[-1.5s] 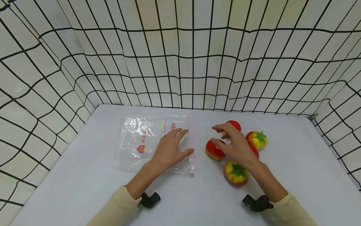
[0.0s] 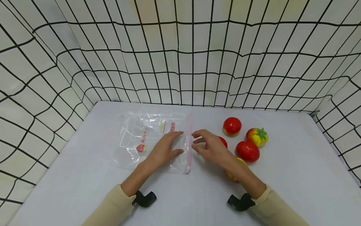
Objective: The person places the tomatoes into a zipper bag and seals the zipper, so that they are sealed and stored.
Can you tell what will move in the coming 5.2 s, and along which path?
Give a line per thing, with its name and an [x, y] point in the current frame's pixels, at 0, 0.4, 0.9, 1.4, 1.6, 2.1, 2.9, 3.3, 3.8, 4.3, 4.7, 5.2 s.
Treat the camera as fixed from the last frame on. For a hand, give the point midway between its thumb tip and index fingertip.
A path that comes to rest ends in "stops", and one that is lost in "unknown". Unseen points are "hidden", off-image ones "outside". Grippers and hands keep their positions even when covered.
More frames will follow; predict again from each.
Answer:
left hand: [176, 142] [175, 142] [175, 142] [175, 143] [173, 143] [171, 143] [169, 139] [168, 138] [166, 136] [170, 134] [168, 135] [168, 140]
right hand: [185, 141] [184, 144] [183, 145] [183, 147] [182, 147] [182, 149] [182, 148] [182, 149] [181, 150] [181, 150] [181, 149] [181, 146]

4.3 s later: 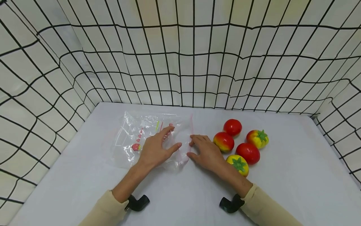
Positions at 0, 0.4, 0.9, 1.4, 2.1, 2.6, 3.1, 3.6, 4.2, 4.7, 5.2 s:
clear zipper bag: [152, 141] [153, 140] [154, 139] [156, 136] [157, 133] stops
left hand: [171, 135] [168, 136] [169, 141] [165, 144] [168, 138] [166, 136] stops
right hand: [182, 151] [182, 151] [181, 147] [182, 147] [181, 146] [181, 147] [181, 146] [181, 145] [183, 142] [194, 132] [205, 132]

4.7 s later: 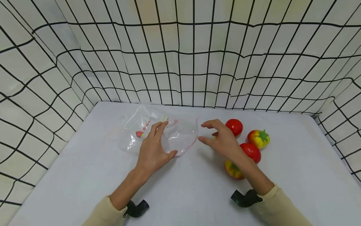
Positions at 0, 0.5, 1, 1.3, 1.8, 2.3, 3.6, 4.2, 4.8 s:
red tomato with yellow patch: [226, 142] [226, 142] [226, 142] [223, 142] [223, 141] [220, 143] [211, 138] [205, 138] [198, 138]
right hand: [194, 133] [206, 132] [213, 134] [215, 135] [216, 137] [214, 142] [206, 138] [201, 138] [194, 138]

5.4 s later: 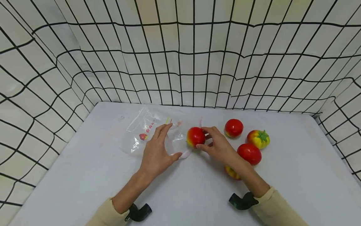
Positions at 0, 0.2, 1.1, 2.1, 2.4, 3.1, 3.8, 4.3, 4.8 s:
red tomato with yellow patch: [196, 137] [195, 137] [194, 132] [189, 130] [186, 129] [182, 129] stops
right hand: [191, 138] [191, 137] [190, 135] [185, 133] [182, 134] [180, 134] [182, 133] [191, 134] [202, 135]

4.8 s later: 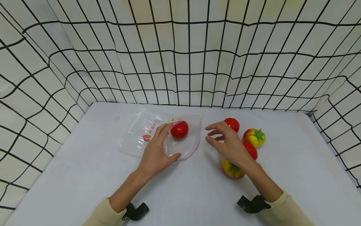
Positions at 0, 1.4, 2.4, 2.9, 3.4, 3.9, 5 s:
yellow-red tomato with green stem: [234, 167] [234, 167] [234, 167] [231, 167] [223, 165] [220, 165] [211, 149]
right hand: [198, 135] [214, 146] [227, 156] [224, 165] [217, 166] [214, 165] [207, 150]

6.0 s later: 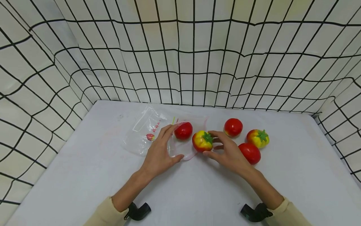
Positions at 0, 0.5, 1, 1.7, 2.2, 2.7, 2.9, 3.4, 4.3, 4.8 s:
yellow-red tomato with green stem: [202, 142] [199, 140] [197, 137] [195, 134] [194, 131] [188, 128] stops
right hand: [199, 143] [195, 142] [193, 140] [191, 136] [189, 134] [185, 132] [185, 132] [184, 131] [192, 134] [203, 134]

